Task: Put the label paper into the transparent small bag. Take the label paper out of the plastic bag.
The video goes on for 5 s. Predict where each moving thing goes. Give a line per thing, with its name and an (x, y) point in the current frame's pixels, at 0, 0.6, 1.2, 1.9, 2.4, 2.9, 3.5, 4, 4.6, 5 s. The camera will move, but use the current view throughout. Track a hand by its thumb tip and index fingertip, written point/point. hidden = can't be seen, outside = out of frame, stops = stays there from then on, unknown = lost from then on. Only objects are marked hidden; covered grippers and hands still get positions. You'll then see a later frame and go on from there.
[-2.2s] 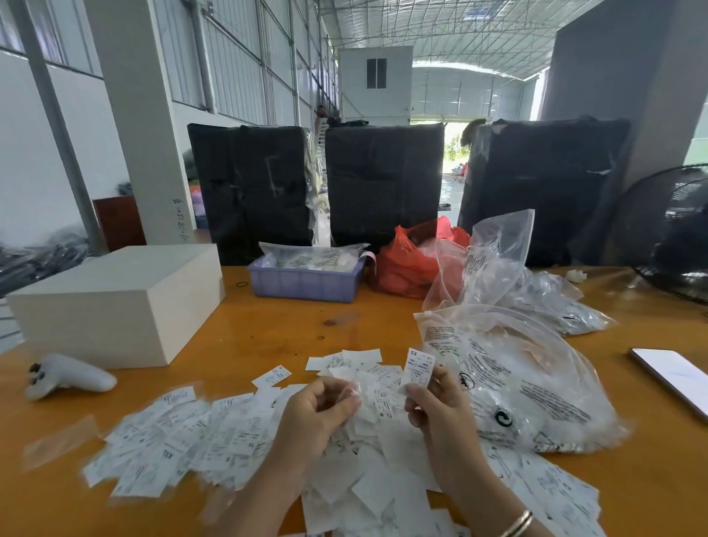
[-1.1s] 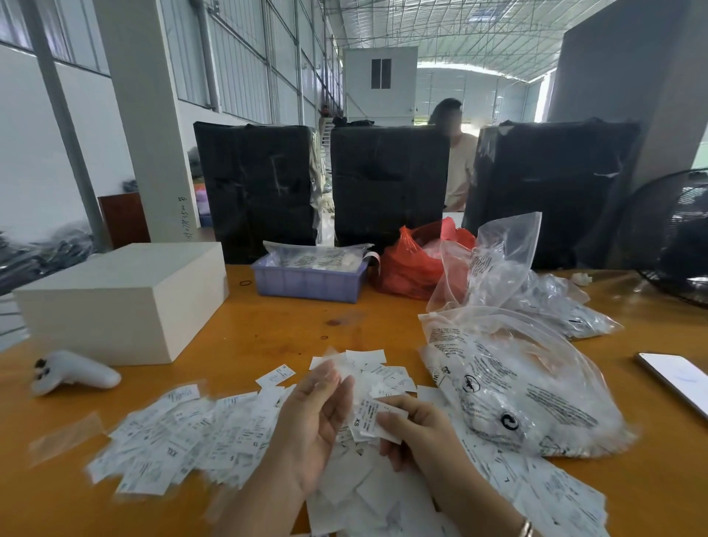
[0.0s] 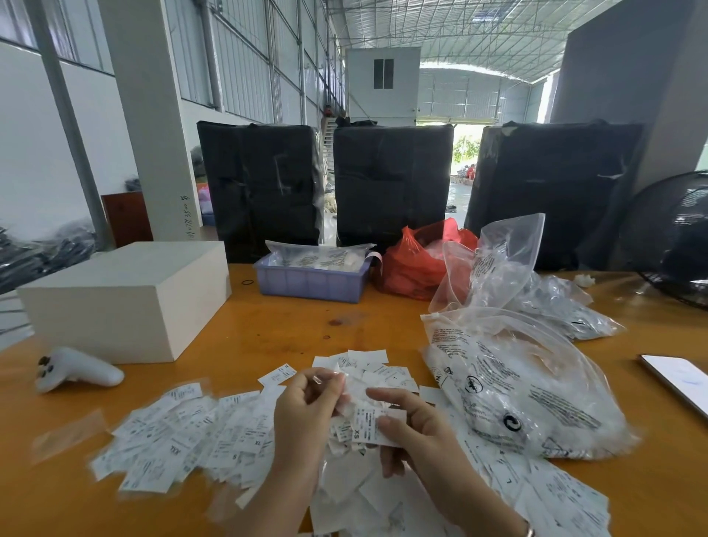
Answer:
white printed label: (378, 425) (397, 405) (397, 396) (397, 391) (379, 413) (379, 397) (341, 389) hidden hidden hidden
small transparent bag: (341, 393) (351, 377) (346, 390) (337, 384) (350, 389) (356, 392) (341, 389) hidden hidden hidden
left hand: (340, 374)/(337, 377) (361, 379)/(352, 373) (363, 394)/(367, 382) (363, 390)/(358, 373) (368, 388)/(367, 376) (371, 393)/(370, 373) (356, 382)/(349, 365) (285, 398)/(255, 358) (345, 396)/(348, 378) (367, 390)/(373, 381)
right hand: (377, 421)/(362, 400) (398, 402)/(396, 385) (393, 397)/(393, 398) (397, 393)/(391, 400) (375, 408)/(374, 421) (390, 402)/(388, 387) (386, 400)/(375, 376) (495, 374)/(507, 389) (519, 358)/(515, 373) (459, 342)/(452, 345)

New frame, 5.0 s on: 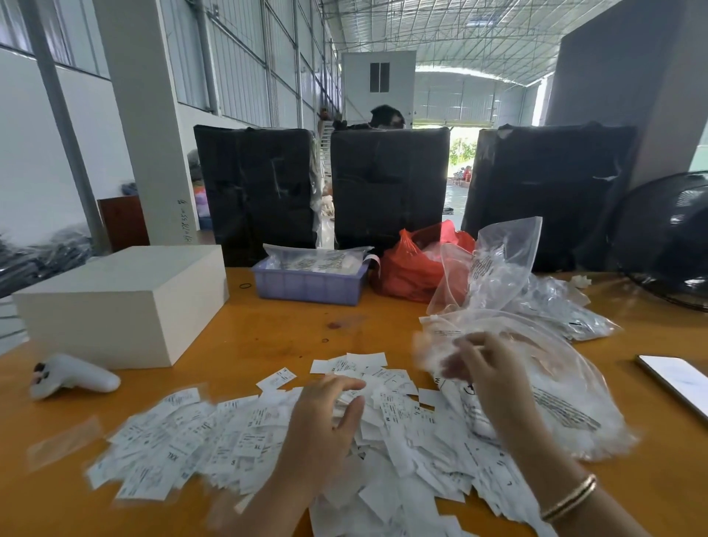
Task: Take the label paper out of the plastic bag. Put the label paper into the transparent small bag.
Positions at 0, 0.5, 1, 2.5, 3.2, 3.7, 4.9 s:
small transparent bag: (436, 351) (378, 400) (365, 399) (369, 401) (367, 400) (369, 405) (359, 407)
white printed label: hidden hidden hidden (385, 417) (403, 398) (394, 410) (361, 407)
left hand: (366, 394)/(372, 384) (361, 401)/(364, 396) (353, 390)/(355, 389) (372, 396)/(373, 400) (369, 392)/(369, 394) (372, 406)/(369, 397) (374, 404)/(370, 403)
right hand: (457, 344)/(451, 347) (410, 389)/(402, 387) (392, 406)/(386, 403) (379, 407)/(376, 417) (395, 402)/(393, 381) (392, 412)/(380, 392) (387, 424)/(363, 398)

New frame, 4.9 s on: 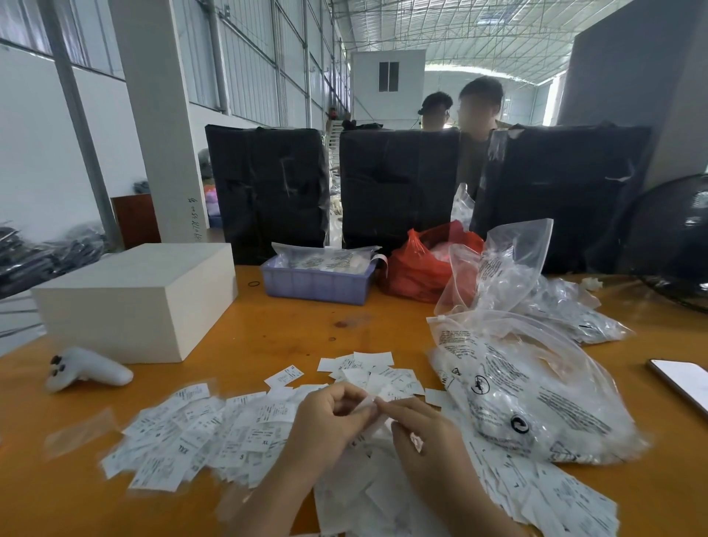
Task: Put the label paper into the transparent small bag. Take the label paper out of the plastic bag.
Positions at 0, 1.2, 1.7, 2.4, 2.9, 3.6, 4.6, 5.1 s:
small transparent bag: hidden hidden (520, 345) (380, 404) (383, 415) (388, 405) (397, 425) (396, 418)
white printed label: hidden hidden hidden hidden hidden (428, 374) (418, 434) (407, 420)
left hand: (381, 402)/(377, 401) (325, 389)/(321, 364) (335, 393)/(336, 376) (375, 405)/(376, 407) (373, 403)/(375, 414) (372, 400)/(377, 401) (392, 419)/(400, 407) (387, 415)/(387, 399)
right hand: (393, 423)/(370, 396) (510, 372)/(516, 382) (528, 337)/(528, 348) (394, 386)/(388, 395) (398, 395)/(399, 403) (426, 380)/(429, 368) (403, 422)/(400, 430) (426, 412)/(422, 403)

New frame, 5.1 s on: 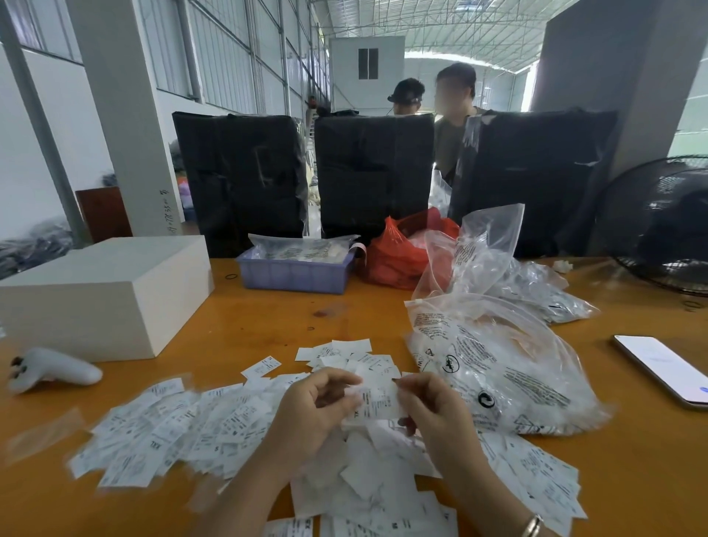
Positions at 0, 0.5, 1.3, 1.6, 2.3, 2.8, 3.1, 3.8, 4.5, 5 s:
small transparent bag: (368, 401) (367, 406) (279, 410) (250, 411) (250, 411) (250, 411) hidden hidden hidden hidden
white printed label: (379, 403) (369, 406) (280, 410) (250, 411) (250, 411) (250, 411) hidden hidden hidden hidden
small transparent bag: hidden hidden hidden hidden hidden (425, 330) (366, 373) (339, 376) (352, 378) (350, 380)
left hand: (361, 399)/(360, 383) (365, 403)/(367, 391) (285, 380)/(287, 361) (363, 401)/(378, 387) (365, 410)/(377, 407) (365, 401)/(376, 392) (325, 362)/(345, 350) (324, 369)/(328, 367) (348, 389)/(345, 366) (349, 390)/(346, 366)
right hand: (400, 394)/(395, 386) (377, 411)/(366, 413) (415, 385)/(403, 372) (481, 350)/(463, 336) (475, 363)/(468, 365) (439, 338)/(436, 337) (379, 382)/(378, 367) (344, 404)/(340, 380) (390, 378)/(399, 364) (388, 379)/(397, 356)

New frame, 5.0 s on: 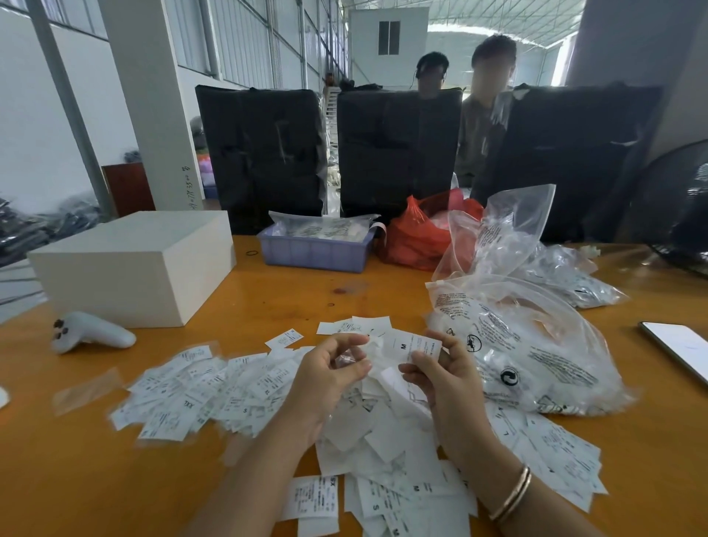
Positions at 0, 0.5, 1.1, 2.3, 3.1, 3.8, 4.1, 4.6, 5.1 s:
small transparent bag: (374, 352) (374, 352) (377, 355) (349, 350) hidden hidden hidden hidden hidden
white printed label: (413, 348) (409, 353) (400, 356) (349, 350) hidden hidden hidden hidden hidden
small transparent bag: hidden hidden hidden hidden hidden (476, 290) (375, 361) (371, 360) (369, 359)
left hand: (372, 362)/(370, 339) (369, 361)/(368, 338) (370, 362)/(369, 341) (347, 348)/(349, 337) (361, 368)/(369, 357) (372, 368)/(380, 359) (353, 336)/(376, 331) (362, 350)/(361, 350) (360, 349)/(361, 344)
right hand: (411, 353)/(421, 331) (403, 356)/(412, 336) (398, 363)/(404, 342) (392, 364)/(385, 358) (491, 330)/(514, 335) (492, 279)/(486, 289) (392, 357)/(384, 371) (379, 387)/(393, 373) (396, 364)/(391, 372)

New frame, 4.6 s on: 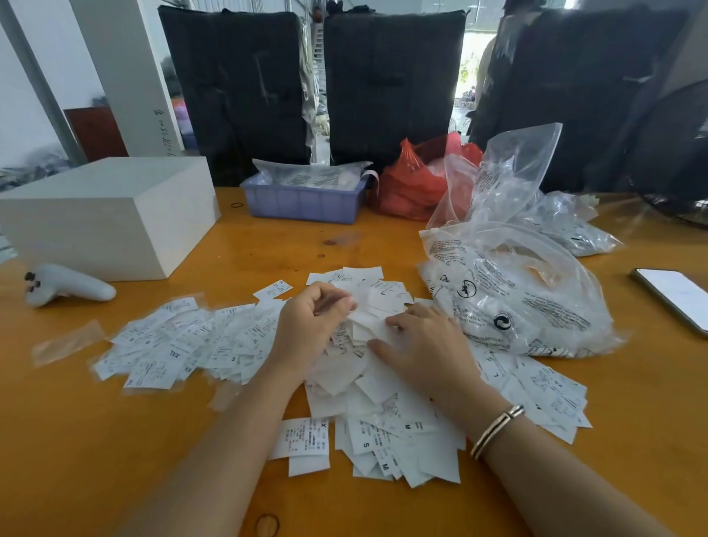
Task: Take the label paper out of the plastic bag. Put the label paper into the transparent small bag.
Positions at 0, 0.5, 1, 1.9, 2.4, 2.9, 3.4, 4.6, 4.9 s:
white printed label: hidden hidden (400, 305) (401, 311) (401, 306) (393, 314) (386, 312) (366, 313) (354, 308)
left hand: (352, 298)/(351, 297) (350, 296)/(351, 291) (354, 288)/(362, 290) (357, 290)/(358, 283) (365, 300)/(368, 287) (375, 305)/(377, 295) (374, 308)/(374, 296) (379, 314)/(381, 289) (366, 303)/(369, 286)
right hand: (370, 334)/(385, 320) (387, 311)/(382, 319) (404, 302)/(410, 280) (394, 306)/(394, 278) (392, 308)/(399, 281) (386, 318)/(388, 291) (382, 313)/(393, 284) (378, 307)/(371, 307) (392, 299)/(392, 290)

